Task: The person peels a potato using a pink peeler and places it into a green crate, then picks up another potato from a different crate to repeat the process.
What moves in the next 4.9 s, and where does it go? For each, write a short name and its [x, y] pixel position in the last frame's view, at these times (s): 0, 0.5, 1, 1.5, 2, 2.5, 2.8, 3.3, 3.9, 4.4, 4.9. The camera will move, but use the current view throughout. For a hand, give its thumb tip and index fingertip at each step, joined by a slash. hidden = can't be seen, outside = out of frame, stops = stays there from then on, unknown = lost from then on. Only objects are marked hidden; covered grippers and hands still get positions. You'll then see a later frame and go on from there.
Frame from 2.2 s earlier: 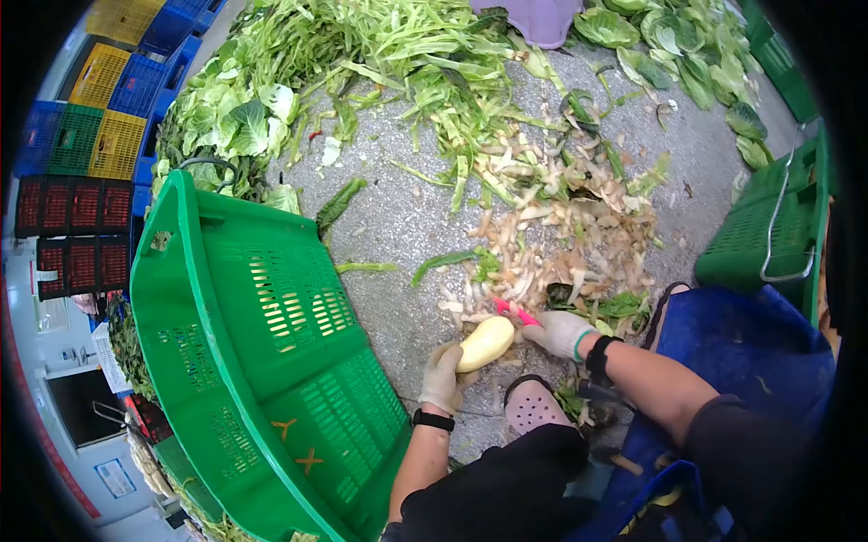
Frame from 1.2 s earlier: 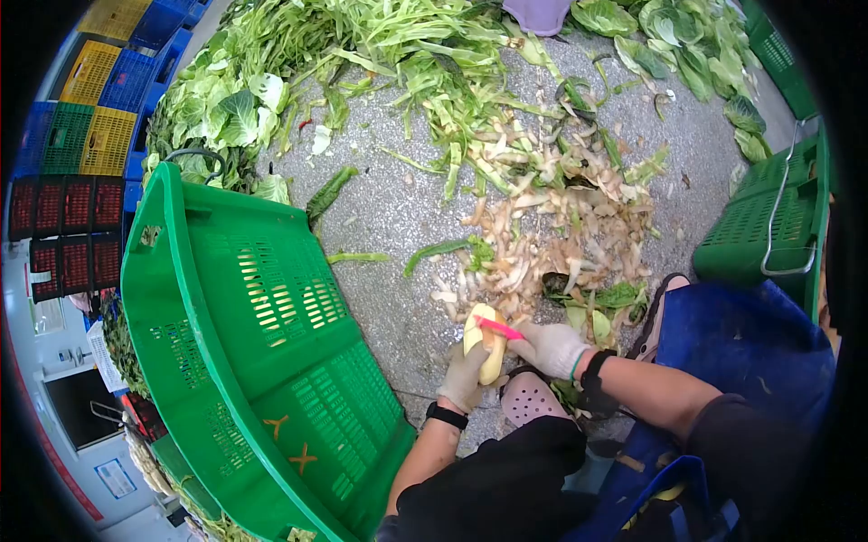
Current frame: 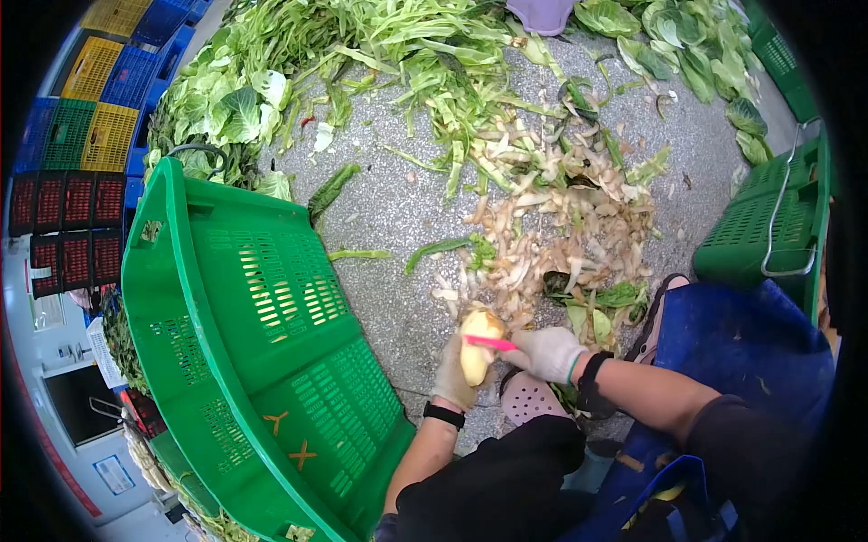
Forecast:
pink peeler: [490, 343] [515, 304] [508, 308] [494, 322] [504, 318] [517, 310] [505, 323] [517, 311] [518, 310] [519, 313] [503, 325]
peeled pale potato: [479, 347] [480, 345] [486, 341] [483, 338] [490, 337] [495, 337] [492, 335] [496, 335] [496, 334] [497, 335] [490, 343]
left hand: [455, 332]/[480, 331] [457, 327]/[480, 325] [490, 357]/[467, 331] [484, 364]/[462, 335] [495, 359]/[467, 320] [509, 358]/[499, 325] [510, 356]/[505, 334] [508, 353]/[496, 325] [507, 355]/[500, 325] [511, 357]/[493, 322] [508, 354]/[502, 330]
right hand: [508, 349]/[520, 342] [523, 322]/[534, 324] [518, 327]/[524, 327] [508, 339]/[519, 342] [519, 338]/[528, 339] [528, 328]/[539, 329] [518, 344]/[534, 344] [526, 329]/[535, 327] [529, 330]/[541, 332] [527, 329]/[539, 334] [522, 334]/[522, 333]

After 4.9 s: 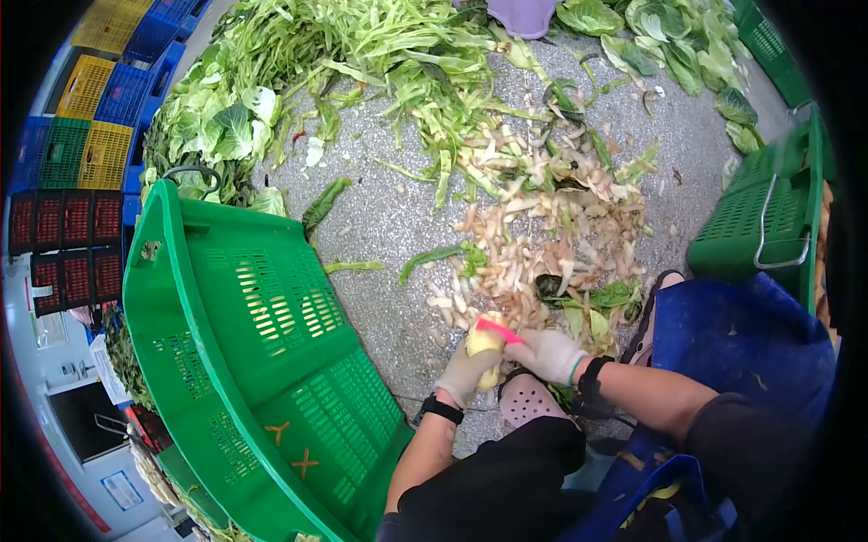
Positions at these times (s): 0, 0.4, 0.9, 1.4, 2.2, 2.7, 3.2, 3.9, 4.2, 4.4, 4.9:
pink peeler: [496, 331] [520, 307] [509, 315] [500, 323] [502, 286] [488, 304] [501, 295] [515, 278] [540, 262] [525, 227] [542, 292]
peeled pale potato: [486, 348] [485, 347] [487, 350] [491, 346] [471, 335] [471, 330] [476, 334] [476, 330] [471, 324] [458, 325] [489, 369]
left hand: [503, 358]/[497, 335] [491, 351]/[494, 333] [497, 360]/[498, 335] [485, 351]/[506, 337] [489, 361]/[464, 312] [487, 351]/[451, 309] [493, 355]/[465, 314] [492, 359]/[460, 315] [489, 353]/[460, 311] [445, 358]/[466, 300] [430, 389]/[513, 324]
right hand: [515, 338]/[517, 337] [524, 326]/[534, 329] [519, 335]/[528, 333] [517, 333]/[526, 330] [520, 299]/[539, 306] [503, 321]/[523, 319] [516, 311]/[533, 309] [524, 311]/[537, 313] [547, 285]/[559, 297] [533, 261]/[535, 275] [575, 362]/[567, 327]

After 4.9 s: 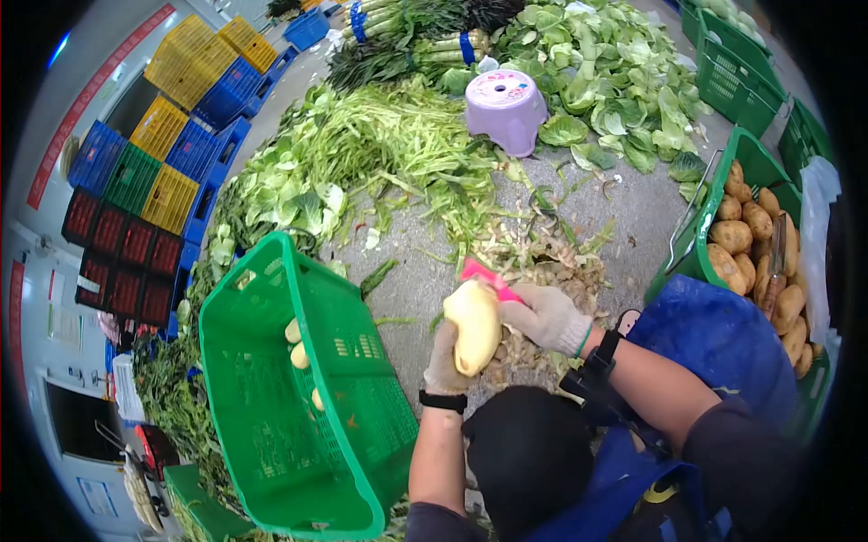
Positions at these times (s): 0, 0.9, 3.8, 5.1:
pink peeler: [490, 282] [500, 282] [817, 346] [826, 337]
peeled pale potato: [472, 325] [359, 388] hidden hidden
left hand: [443, 323]/[486, 311] [324, 403]/[355, 364] [485, 222]/[498, 207] [598, 243]/[589, 239]
right hand: [504, 306]/[510, 306] [516, 321]/[527, 338] [808, 356]/[801, 365] [822, 340]/[816, 346]

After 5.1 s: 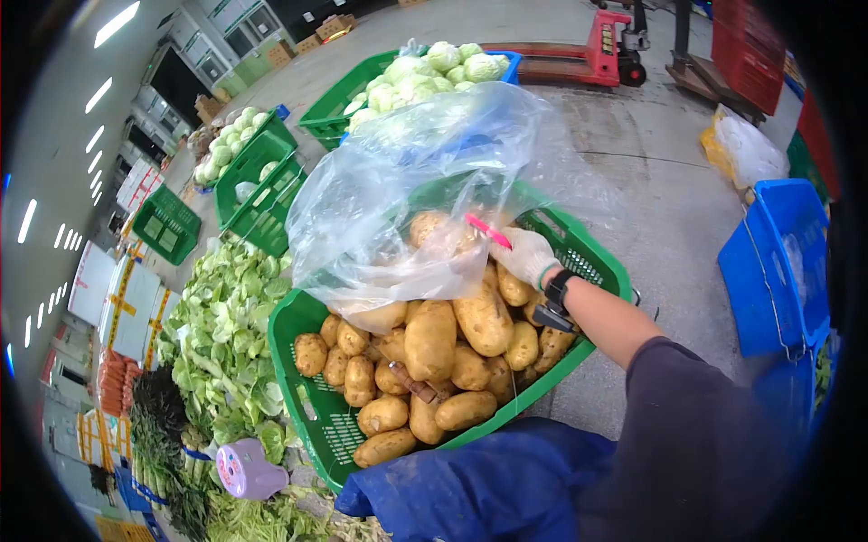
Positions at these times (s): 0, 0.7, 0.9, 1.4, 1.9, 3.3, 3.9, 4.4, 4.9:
pink peeler: [488, 232] [416, 308] [424, 302] [432, 324] [285, 487] outside outside stops
large brown potato: [430, 339] [436, 381] [438, 379] [446, 377] [308, 469] outside outside outside outside
clear plastic bag: [434, 196] [415, 211] [416, 210] [395, 225] [395, 225] hidden hidden hidden hidden
left hand: outside [299, 484]/[285, 460] [404, 403]/[382, 383] [414, 377]/[397, 376] [269, 494]/[280, 460] outside outside outside outside
right hand: [488, 249]/[497, 248] [428, 331]/[446, 328] [431, 329]/[447, 331] [442, 353]/[448, 362] [299, 534]/[291, 515] outside outside stops

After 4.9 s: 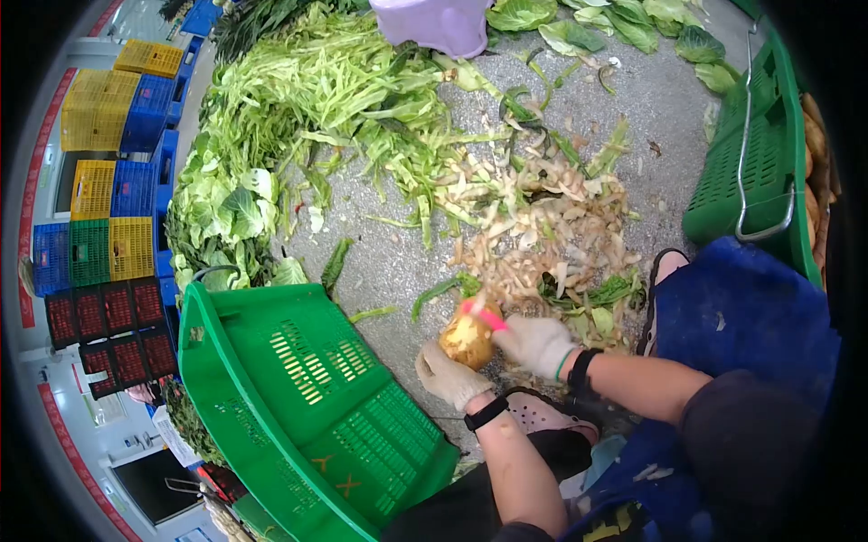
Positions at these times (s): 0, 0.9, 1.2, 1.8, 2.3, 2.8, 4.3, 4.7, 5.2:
pink peeler: [484, 316] [485, 307] [506, 290] [520, 301] [494, 308] [489, 320] [481, 332] [504, 307] [533, 305]
large brown potato: [468, 337] [471, 332] [474, 329] [476, 333] [471, 336] [476, 334] [472, 340] [478, 338] [487, 329]
left hand: [425, 344]/[430, 343] [433, 337]/[434, 338] [436, 333]/[439, 332] [433, 335]/[438, 335] [424, 344]/[433, 339] [434, 335]/[436, 334] [428, 341]/[431, 340] [433, 341]/[438, 339] [447, 324]/[445, 321]
right hand: [499, 338]/[513, 340] [501, 330]/[517, 331] [514, 318]/[526, 320] [519, 321]/[534, 326] [509, 323]/[522, 331] [507, 334]/[522, 338] [501, 343]/[514, 348] [520, 327]/[534, 336] [535, 321]/[545, 328]

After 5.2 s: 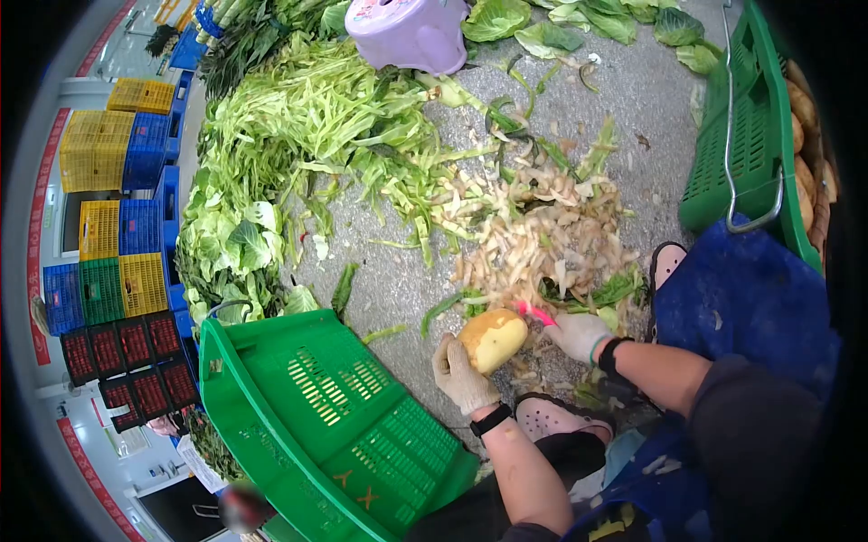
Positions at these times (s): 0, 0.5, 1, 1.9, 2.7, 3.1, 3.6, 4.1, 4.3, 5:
pink peeler: [536, 313] [521, 329] [537, 297] [538, 306] [545, 305] [531, 290] [526, 308] [512, 320] [538, 294] [539, 293]
large brown potato: [491, 341] [484, 344] [490, 340] [498, 330] [502, 328] [506, 324] [496, 329] [500, 327] stops
left hand: [452, 340]/[449, 337] [438, 354]/[440, 348] [439, 354]/[456, 342] [476, 335]/[464, 327] [459, 339]/[460, 325] [463, 339]/[464, 326] [454, 346]/[453, 333] [455, 343]/[460, 331] [457, 344]/[458, 331] [466, 338]/[464, 326]
right hand: [538, 328]/[550, 334] [530, 339]/[538, 339] [536, 326]/[544, 329] [540, 328]/[552, 336] [542, 320]/[555, 328] [534, 319]/[543, 322] [536, 324]/[547, 334] [530, 333]/[539, 332] [541, 316]/[552, 322] [545, 310]/[555, 316]

